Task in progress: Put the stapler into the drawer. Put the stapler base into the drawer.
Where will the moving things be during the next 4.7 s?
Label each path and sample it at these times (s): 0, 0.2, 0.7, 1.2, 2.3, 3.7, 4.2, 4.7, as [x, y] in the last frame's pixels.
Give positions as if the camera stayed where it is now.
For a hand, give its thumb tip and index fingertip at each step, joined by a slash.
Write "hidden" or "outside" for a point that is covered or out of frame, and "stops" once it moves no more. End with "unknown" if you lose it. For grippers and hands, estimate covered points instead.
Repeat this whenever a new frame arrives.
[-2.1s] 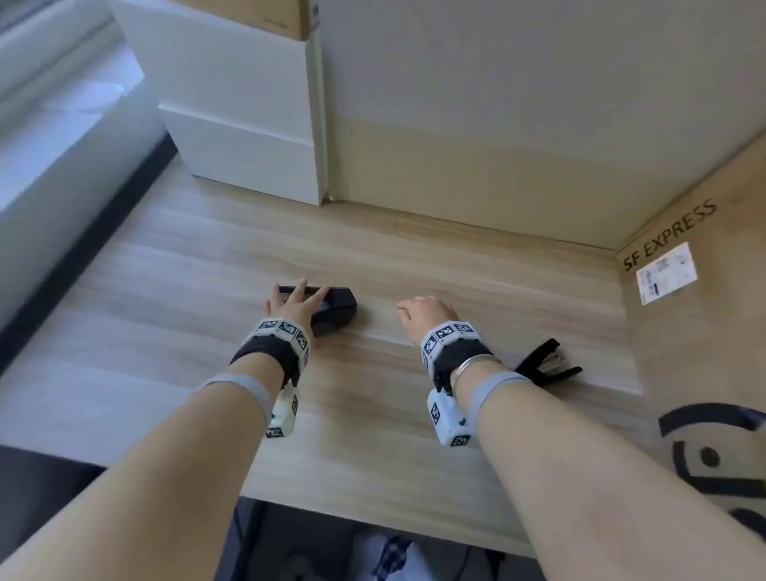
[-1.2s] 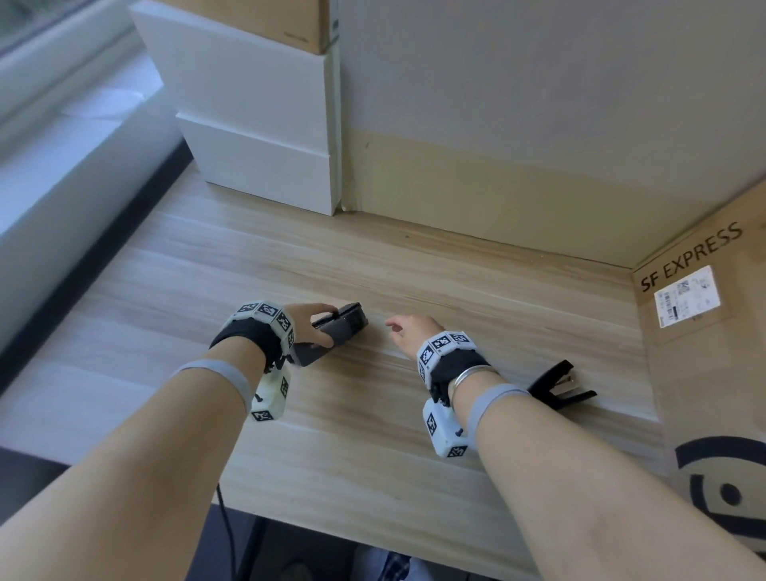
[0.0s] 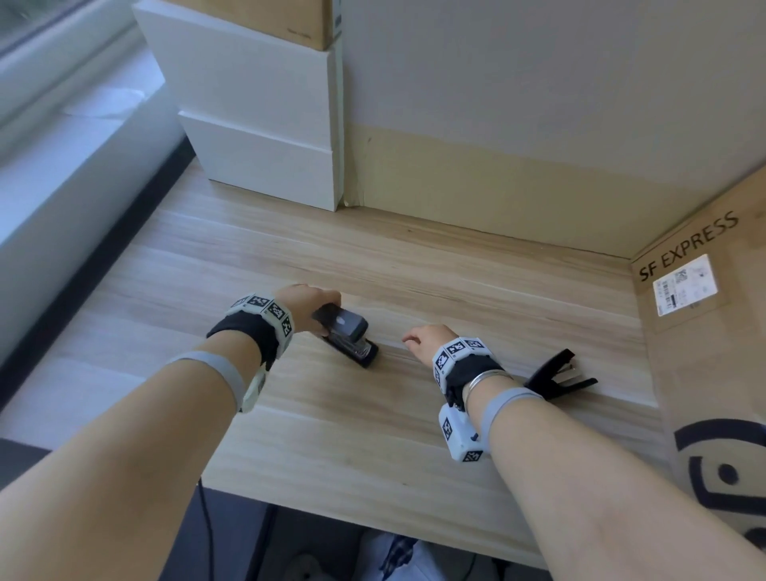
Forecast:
large dark grey stapler: [345, 333] [322, 334] [220, 396] [68, 547] [139, 539] hidden hidden hidden
small black stapler (stapler base): [558, 376] [558, 376] [558, 376] [558, 376] [558, 376] [558, 376] [549, 370] [531, 358]
left hand: [327, 332]/[334, 307] [314, 340]/[307, 317] [209, 411]/[193, 395] outside/[23, 578] [130, 573]/[112, 564] [330, 346]/[336, 337] [411, 344]/[417, 343] [416, 342]/[421, 340]
right hand: [411, 337]/[404, 336] [397, 341]/[392, 343] [326, 382]/[323, 366] [232, 439]/[228, 404] [226, 446]/[227, 404] [485, 377]/[485, 358] [539, 375]/[573, 371] [517, 379]/[544, 355]

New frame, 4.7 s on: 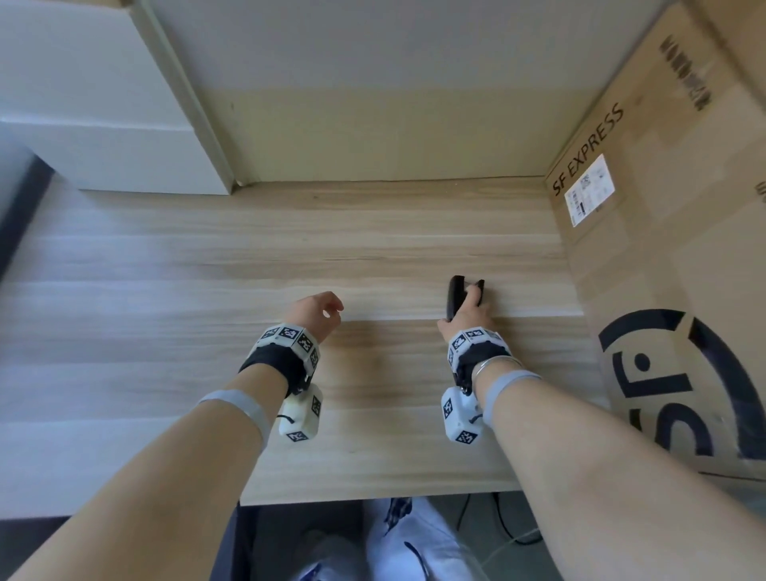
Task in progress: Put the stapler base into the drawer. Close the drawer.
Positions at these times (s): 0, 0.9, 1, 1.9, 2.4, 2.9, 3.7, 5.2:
small black stapler (stapler base): [462, 298] [275, 355] [246, 366] outside [164, 573] [205, 549] [191, 576] hidden
dark drawer with wooden front: [236, 549] [236, 549] [236, 549] [236, 549] [236, 549] [236, 549] [192, 566] [191, 487]
left hand: [333, 312]/[341, 309] [273, 351]/[255, 336] [240, 364]/[223, 350] outside outside/[157, 573] [208, 561]/[199, 548] outside [139, 504]/[155, 540]
right hand: [444, 323]/[468, 293] [271, 382]/[288, 342] [267, 377]/[278, 342] [217, 417]/[212, 377] [218, 419]/[211, 377] [219, 420]/[213, 379] [214, 423]/[206, 382] [219, 424]/[212, 382]

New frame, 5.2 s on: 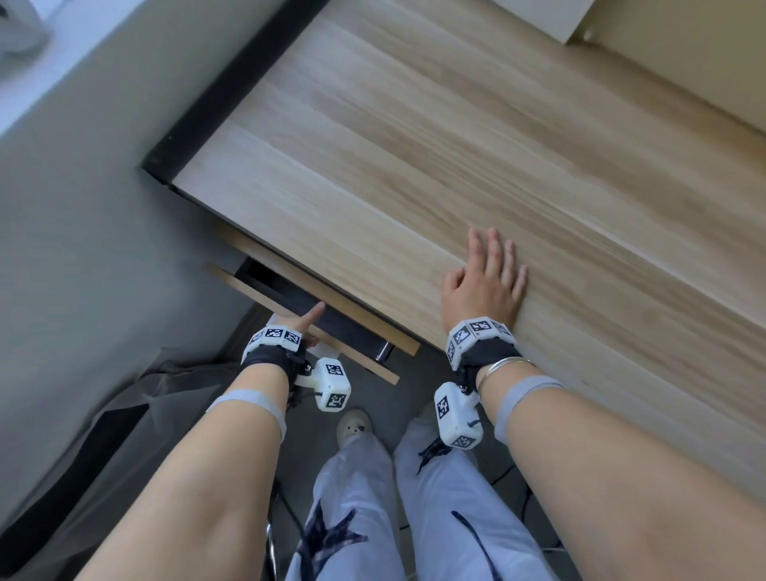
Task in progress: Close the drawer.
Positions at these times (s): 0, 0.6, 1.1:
dark drawer with wooden front: [306, 314] [322, 286] [323, 284]
left hand: [327, 301]/[319, 338] [332, 304]/[332, 303] [339, 300]/[325, 323]

